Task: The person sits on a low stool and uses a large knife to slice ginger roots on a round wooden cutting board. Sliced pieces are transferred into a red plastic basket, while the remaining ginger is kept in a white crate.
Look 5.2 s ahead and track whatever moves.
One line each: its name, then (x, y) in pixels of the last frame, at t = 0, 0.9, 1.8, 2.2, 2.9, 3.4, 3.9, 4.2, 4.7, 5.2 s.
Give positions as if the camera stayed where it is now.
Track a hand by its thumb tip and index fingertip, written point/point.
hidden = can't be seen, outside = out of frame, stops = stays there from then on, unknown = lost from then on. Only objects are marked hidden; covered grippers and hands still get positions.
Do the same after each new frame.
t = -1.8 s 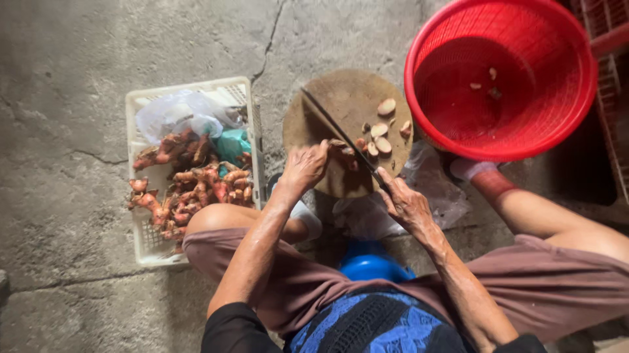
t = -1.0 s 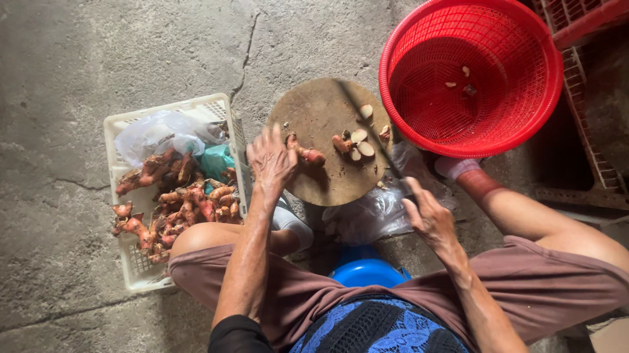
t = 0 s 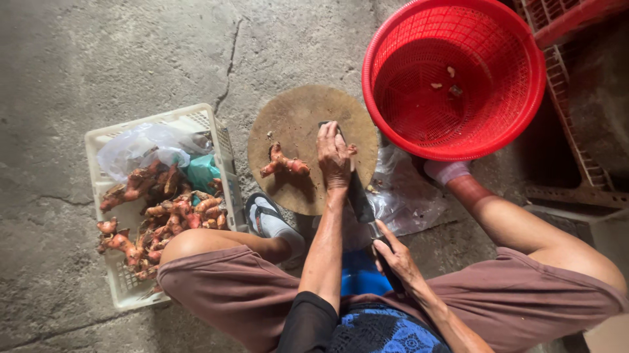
large knife: (363, 206) (365, 170) (337, 158) (330, 146) (335, 154) (325, 162) (380, 128) (369, 150) (329, 149) (335, 147)
knobby ginger root: (283, 164) (296, 162) (321, 180) (320, 179) (318, 185) (302, 166) (287, 157) (287, 157) (306, 165) (316, 169)
bunch of ginger slices: (348, 150) (401, 104) stops
left hand: (343, 137)/(335, 123) (284, 163)/(279, 162) (327, 187)/(329, 177) (329, 190)/(330, 179) (327, 204)/(332, 194) (311, 194)/(306, 174) (359, 177)/(352, 157) (339, 182)/(339, 169) (312, 186)/(302, 180) (327, 190)/(314, 187)
right hand: (377, 244)/(377, 221) (388, 221)/(394, 196) (363, 208)/(366, 183) (366, 209)/(370, 182) (363, 200)/(366, 175) (355, 205)/(351, 180) (398, 193)/(408, 165) (391, 202)/(398, 175) (360, 205)/(362, 179) (357, 191)/(360, 165)

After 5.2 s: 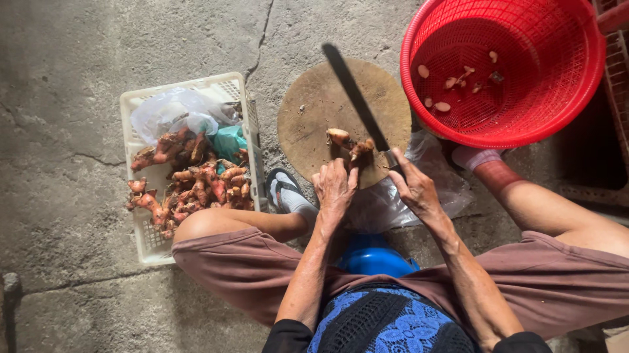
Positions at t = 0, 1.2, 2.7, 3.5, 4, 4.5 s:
large knife: (371, 126) (355, 136) (352, 121) (353, 137) stops
knobby ginger root: (349, 147) (347, 143) (345, 159) (344, 163) (337, 162) (330, 159)
left hand: (357, 170)/(344, 166) (353, 165)/(342, 160) (345, 162)/(333, 161) (347, 164)/(337, 163) (334, 161)/(326, 155) (326, 154)/(321, 145)
right hand: (390, 173)/(397, 147) (379, 185)/(381, 160) (381, 189)/(386, 162) (379, 186)/(381, 159) stops

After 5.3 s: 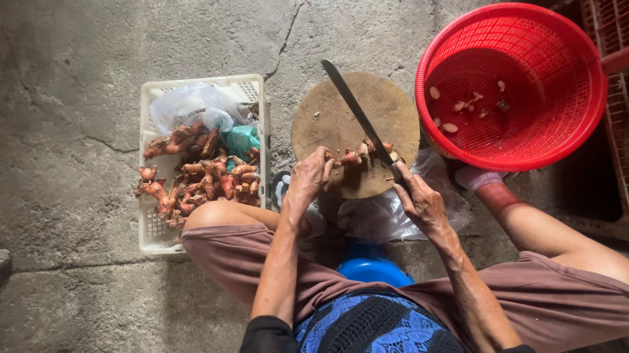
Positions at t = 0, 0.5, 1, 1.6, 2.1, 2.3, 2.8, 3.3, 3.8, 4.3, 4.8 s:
large knife: (371, 135) (356, 149) (354, 153) (399, 145) (368, 126) (354, 144) (359, 143) (403, 148) (420, 139) (425, 142) (418, 154)
knobby ginger root: (343, 160) (342, 168) (340, 166) (319, 153) stops
left hand: (334, 160)/(326, 156) (342, 169)/(333, 165) (334, 167)/(327, 163) (358, 143)/(357, 139) (359, 155)/(351, 151) (355, 161)/(349, 152) (348, 151)/(337, 146) (359, 154)/(361, 143) (351, 134)/(348, 135) (386, 167)/(383, 163) (371, 143)/(365, 136)
right hand: (395, 187)/(400, 161) (381, 198)/(384, 173) (379, 198)/(380, 172) (413, 201)/(424, 175) (394, 190)/(400, 165) (382, 196)/(384, 169) (385, 196)/(391, 170) (417, 202)/(427, 178) (432, 202)/(445, 178) (439, 204)/(453, 180) (431, 211)/(443, 186)

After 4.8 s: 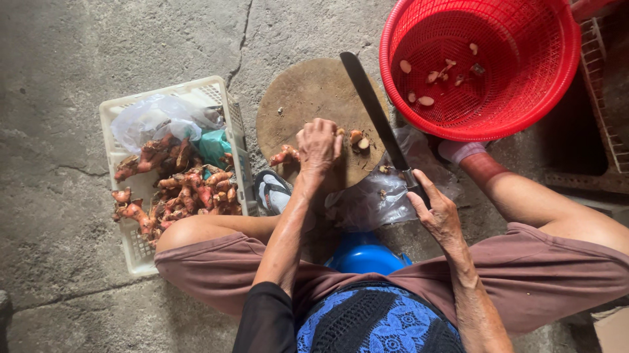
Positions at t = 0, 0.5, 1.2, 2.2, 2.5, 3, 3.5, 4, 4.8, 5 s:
large knife: (388, 139) (372, 149) (378, 144) (402, 178) (382, 183) (372, 185) (363, 184) (386, 169) (404, 133) (412, 128)
bunch of cut ginger chunks: (355, 138) (355, 138) (355, 138) (355, 138) (351, 139) (334, 141) (334, 146) (356, 119) (438, 93) (438, 93)
left hand: (340, 135)/(333, 128) (318, 135)/(322, 135) (332, 136)/(328, 128) (355, 141)/(339, 119) (359, 127)/(338, 105) (363, 156)/(348, 132) (339, 140)/(327, 123) (364, 107)/(362, 92) (385, 160)/(371, 132) (390, 192)/(397, 174)
right hand: (409, 196)/(417, 170) (399, 202)/(405, 176) (402, 199)/(409, 173) (418, 220)/(422, 196) (401, 222)/(402, 199) (394, 223)/(394, 200) (385, 225)/(386, 200) (401, 215)/(404, 189) (422, 198)/(434, 171) (429, 195)/(441, 168)

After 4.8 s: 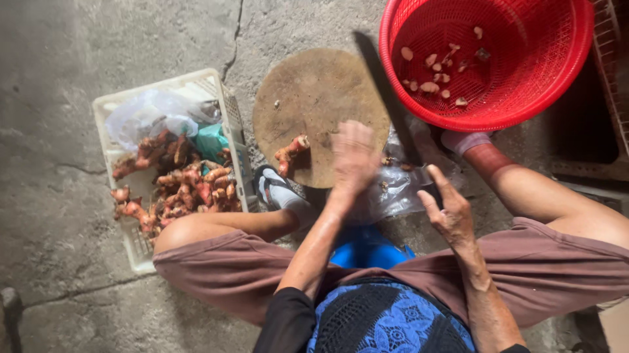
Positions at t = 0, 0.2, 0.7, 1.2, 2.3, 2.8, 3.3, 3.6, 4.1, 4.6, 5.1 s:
large knife: (402, 127) (410, 122) (357, 148) (337, 133) (352, 130) (346, 119) (345, 119) (340, 123) (335, 127) (332, 113) (339, 113)
knobby ginger root: (290, 153) (290, 153) (306, 152) (330, 148) (329, 140) stops
left hand: (383, 155)/(369, 127) (388, 189)/(395, 171) (303, 169)/(295, 164) (329, 165)/(317, 162) (328, 158)/(324, 160) (331, 158)/(324, 163) (333, 161)/(327, 163) (333, 160)/(327, 165) (332, 166)/(331, 162) (331, 163)/(330, 160) (330, 154)/(324, 159)
right hand: (421, 195)/(433, 167) (428, 192)/(441, 163) (386, 201)/(389, 174) (366, 183)/(365, 155) (373, 171)/(375, 139) (374, 168)/(375, 138) (372, 170)/(373, 141) (367, 172)/(367, 143) (365, 175)/(365, 145) (365, 170)/(365, 142) (367, 172)/(370, 145)

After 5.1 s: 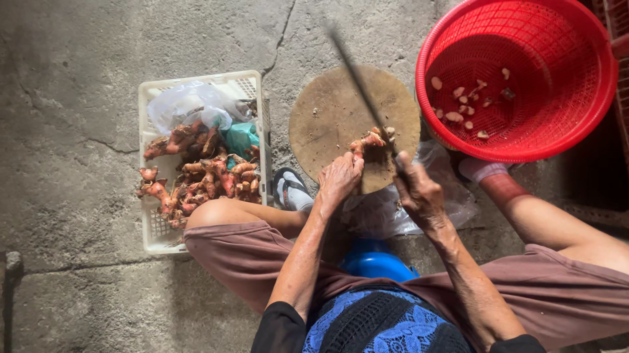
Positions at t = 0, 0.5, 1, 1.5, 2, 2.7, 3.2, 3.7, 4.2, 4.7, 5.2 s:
large knife: (377, 118) (368, 138) (366, 137) (370, 139) (365, 136) (357, 137) (376, 152) (385, 164) (377, 131) (370, 137) (369, 124)
knobby ginger root: (363, 144) (360, 146) (360, 147) (361, 148) (359, 148) (349, 149) (360, 148) stops
left hand: (358, 158)/(350, 163) (360, 159)/(353, 160) (361, 156)/(354, 158) (362, 162)/(363, 156) (359, 163)/(358, 161) (351, 153)/(344, 145) (359, 152)/(354, 146) (355, 151)/(353, 146) (356, 154)/(349, 143) stops
right hand: (395, 177)/(403, 151) (390, 186)/(393, 157) (391, 185)/(392, 158) (394, 188)/(397, 161) (392, 186)/(393, 159) (386, 186)/(385, 159) (398, 204)/(402, 176) (403, 210)/(407, 183) (402, 195)/(412, 168) (397, 194)/(401, 164) (397, 189)/(406, 161)

